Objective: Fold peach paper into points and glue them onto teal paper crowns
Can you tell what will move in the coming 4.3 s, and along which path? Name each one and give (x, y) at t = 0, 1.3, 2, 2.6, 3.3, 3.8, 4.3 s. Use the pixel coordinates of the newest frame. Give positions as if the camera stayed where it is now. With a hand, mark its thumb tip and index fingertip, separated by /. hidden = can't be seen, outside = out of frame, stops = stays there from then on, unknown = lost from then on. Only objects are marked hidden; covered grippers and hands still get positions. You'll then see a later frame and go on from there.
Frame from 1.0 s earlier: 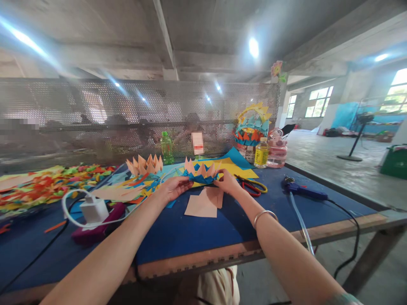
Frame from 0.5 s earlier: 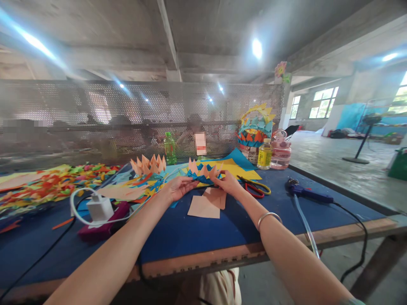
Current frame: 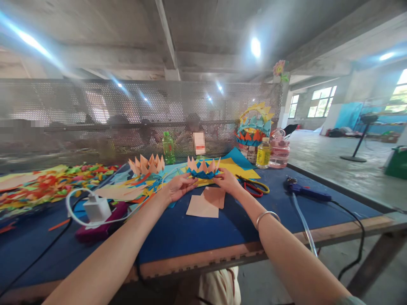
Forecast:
peach paper sheet: (203, 206) (199, 181) (200, 178) (201, 173) stops
right hand: (212, 174)/(213, 171) (212, 171)/(208, 171) (205, 176)/(216, 181) (206, 175)/(216, 180) (207, 173)/(216, 178) stops

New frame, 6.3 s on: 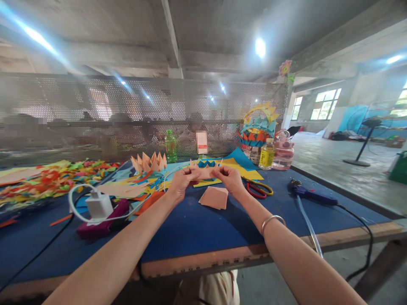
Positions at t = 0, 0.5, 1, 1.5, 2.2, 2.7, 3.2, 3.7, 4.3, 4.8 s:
left hand: (198, 168)/(199, 168) (205, 175)/(204, 176) (206, 176)/(205, 177) (205, 174)/(204, 179) (204, 174)/(204, 175) (200, 172)/(200, 172) (194, 169)/(195, 169) (201, 177)/(203, 169) (206, 179)/(204, 179) (203, 176)/(203, 178)
right hand: (212, 171)/(216, 177) (211, 172)/(218, 178) (205, 177)/(212, 178) (206, 178)/(213, 178) (206, 181)/(209, 173) (209, 178)/(212, 170) (211, 177)/(213, 170) (210, 177)/(213, 170) (207, 179)/(210, 171) (206, 180)/(209, 171)

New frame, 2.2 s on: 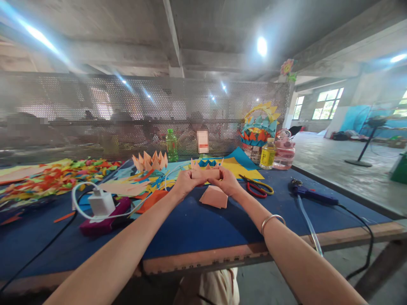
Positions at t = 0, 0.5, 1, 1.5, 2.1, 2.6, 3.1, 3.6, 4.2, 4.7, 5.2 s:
peach paper sheet: (206, 174) (207, 173) (208, 172) (209, 172) (206, 172) (205, 173) (201, 173) (198, 173) (196, 172) (204, 176) (204, 177)
left hand: (205, 173)/(205, 174) (200, 171)/(201, 171) (195, 168)/(196, 168) (202, 176)/(204, 168) (207, 178)/(205, 178) (204, 175)/(203, 177) (200, 172)/(199, 173) (197, 171)/(197, 171) (194, 170)/(194, 170) (204, 178)/(203, 180) (201, 178)/(200, 179)
right hand: (207, 180)/(210, 172) (210, 177)/(213, 169) (212, 176)/(214, 169) (211, 176)/(214, 169) (208, 178)/(211, 170) (207, 179)/(210, 170) (209, 180)/(211, 171) (210, 179)/(213, 170) (211, 174)/(214, 170) (204, 183)/(212, 187) unknown

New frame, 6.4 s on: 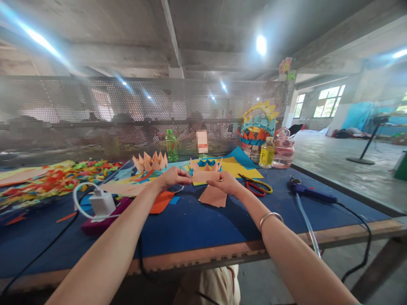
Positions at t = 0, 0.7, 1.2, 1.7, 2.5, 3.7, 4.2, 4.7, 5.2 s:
left hand: (192, 178)/(192, 179) (203, 180)/(202, 182) unknown

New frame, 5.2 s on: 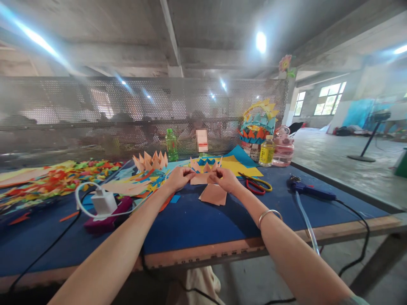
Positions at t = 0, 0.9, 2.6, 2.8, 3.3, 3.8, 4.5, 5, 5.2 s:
peach paper sheet: (202, 179) (202, 178) (203, 177) (203, 176) (204, 173) (206, 172) (206, 172) (204, 174) (201, 173)
right hand: (208, 176)/(209, 174) (210, 176)/(211, 173) (212, 176)/(217, 177) (213, 175)/(217, 177) (214, 172)/(215, 173) (213, 171)/(214, 169) (212, 171)/(213, 169) (209, 179)/(205, 168) (204, 180)/(202, 179)

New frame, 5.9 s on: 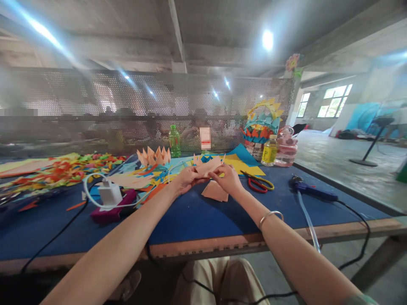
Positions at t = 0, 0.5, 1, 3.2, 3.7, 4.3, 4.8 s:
left hand: (207, 168)/(210, 169) (209, 170)/(211, 170) (208, 168)/(210, 169) (206, 167)/(206, 172) (205, 168)/(207, 172) (205, 172)/(204, 172) (203, 172)/(202, 171)

